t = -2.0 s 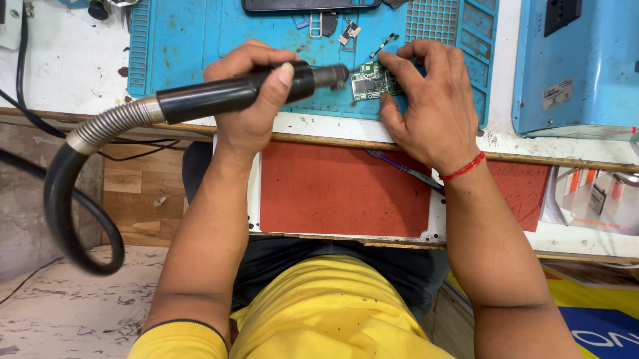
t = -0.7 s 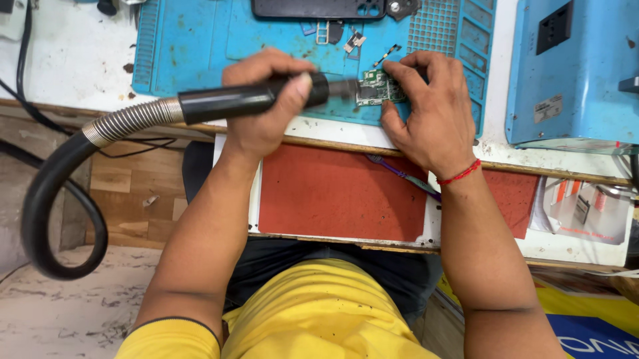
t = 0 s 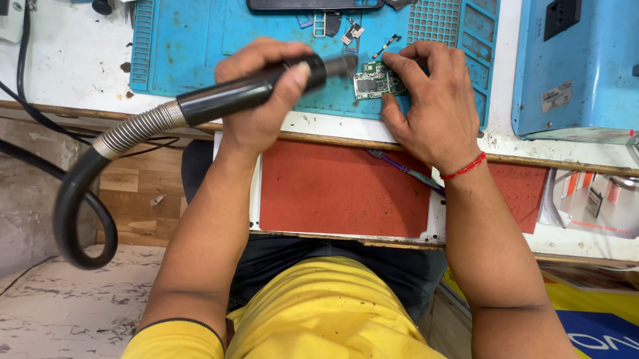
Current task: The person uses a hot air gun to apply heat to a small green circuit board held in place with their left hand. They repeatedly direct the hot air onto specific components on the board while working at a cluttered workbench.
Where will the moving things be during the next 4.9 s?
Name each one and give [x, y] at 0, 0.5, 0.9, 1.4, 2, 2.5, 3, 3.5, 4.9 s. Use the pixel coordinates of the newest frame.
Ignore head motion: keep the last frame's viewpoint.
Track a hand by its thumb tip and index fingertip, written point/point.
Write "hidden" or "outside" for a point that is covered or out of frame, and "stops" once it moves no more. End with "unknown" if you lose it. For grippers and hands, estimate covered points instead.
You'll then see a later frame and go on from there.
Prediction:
black hot air gun: [254, 90] [256, 92] [251, 91] [246, 85] [250, 93] [244, 85] [242, 83] [249, 93] [262, 99]
left hand: [303, 70]/[302, 53] [309, 74]/[307, 58] [300, 69]/[303, 58] [297, 63]/[301, 60] [299, 72]/[299, 66] [291, 61]/[292, 54] [290, 57]/[294, 51] [298, 72]/[303, 61] [316, 96]/[318, 81]
right hand: [388, 98]/[387, 58] [388, 98]/[390, 58] [388, 98]/[389, 58] [390, 95]/[395, 56] [400, 94]/[395, 55] [400, 95]/[392, 57] [398, 95]/[390, 56] [399, 94]/[402, 42] [397, 93]/[392, 58]

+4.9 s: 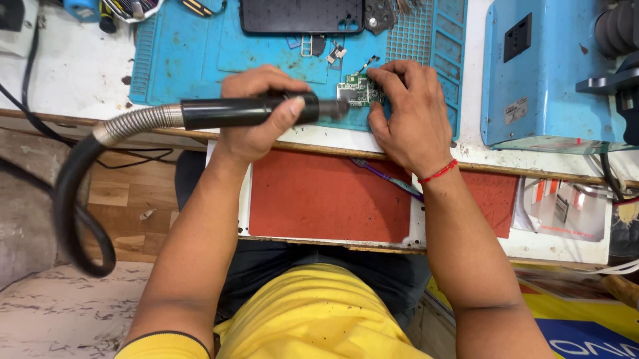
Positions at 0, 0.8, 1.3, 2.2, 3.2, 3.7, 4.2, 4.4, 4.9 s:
black hot air gun: [252, 112] [242, 107] [241, 105] [235, 102] [242, 103] [241, 107] [237, 107] [239, 103] [243, 108]
left hand: [301, 109]/[303, 96] [290, 92]/[290, 81] [287, 87]/[287, 73] [278, 73]/[277, 61] [289, 89]/[293, 77] [288, 88]/[291, 78] [286, 84]/[290, 78] [287, 83]/[290, 76] [290, 97]/[295, 87]

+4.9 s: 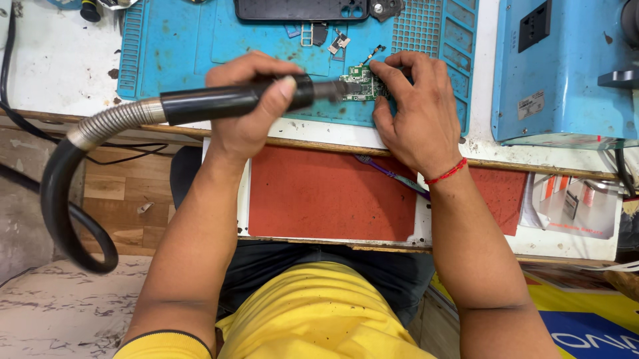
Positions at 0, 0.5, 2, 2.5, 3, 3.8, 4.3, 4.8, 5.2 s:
black hot air gun: [240, 100] [238, 98] [241, 108] [244, 110] [235, 105] [228, 100] [230, 100] [230, 102] [218, 95]
left hand: [290, 87]/[295, 77] [289, 78]/[288, 63] [300, 107]/[301, 91] [297, 104]/[298, 87] [289, 89]/[291, 77] [275, 78]/[278, 68] [287, 85]/[290, 77] [286, 83]/[287, 72] [266, 69]/[270, 67]

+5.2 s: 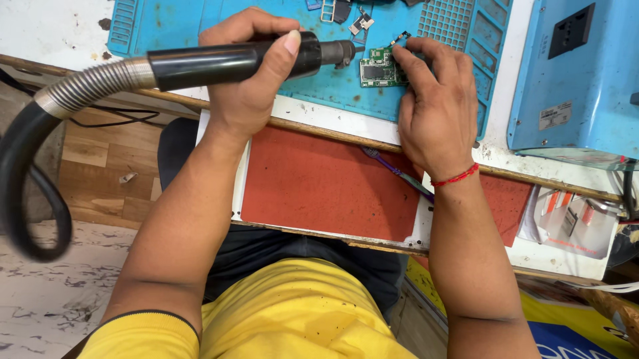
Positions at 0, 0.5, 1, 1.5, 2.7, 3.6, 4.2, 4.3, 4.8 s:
black hot air gun: [237, 63] [245, 70] [246, 70] [251, 72] [260, 76] [266, 81] [262, 76] [268, 87] [280, 101]
small green circuit board: [383, 69] [387, 72] [386, 75] [388, 76] [389, 70] [389, 71] [388, 72] [389, 72] [390, 87]
left hand: [294, 39]/[296, 38] [308, 59]/[308, 55] [306, 51]/[306, 43] [315, 62]/[314, 47] [320, 63]/[318, 50] [327, 74]/[324, 60] [319, 57]/[315, 45] [328, 86]/[327, 68] [329, 91]/[328, 77]
right hand: [416, 92]/[398, 53] [417, 93]/[398, 52] [410, 97]/[400, 57] [407, 99]/[395, 54] [398, 92]/[406, 48] [398, 91]/[405, 50] [400, 89]/[404, 54] [401, 90]/[405, 54] [404, 105]/[406, 69]

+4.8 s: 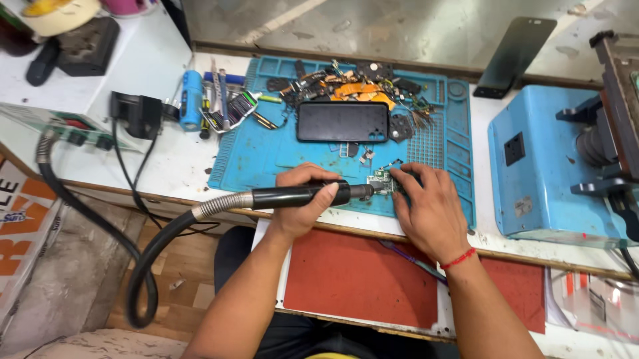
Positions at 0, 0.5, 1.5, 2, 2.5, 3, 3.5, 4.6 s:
black hot air gun: [303, 195] [294, 190] [279, 176] [275, 174] [279, 174] [277, 174] [281, 181] [278, 173]
small green circuit board: [382, 182] [379, 181] [374, 167] [375, 179] stops
left hand: [337, 187]/[336, 178] [327, 181]/[329, 176] [317, 164]/[319, 159] [312, 166]/[317, 163] [319, 165]/[320, 162] [314, 161]/[315, 156] [322, 172]/[319, 165] [316, 163]/[318, 159]
right hand: [395, 195]/[393, 170] [394, 194]/[392, 169] [390, 183]/[387, 160] [398, 190]/[384, 167] [382, 193]/[384, 169] [382, 192]/[383, 168] [379, 192]/[381, 165] [384, 190]/[386, 167]

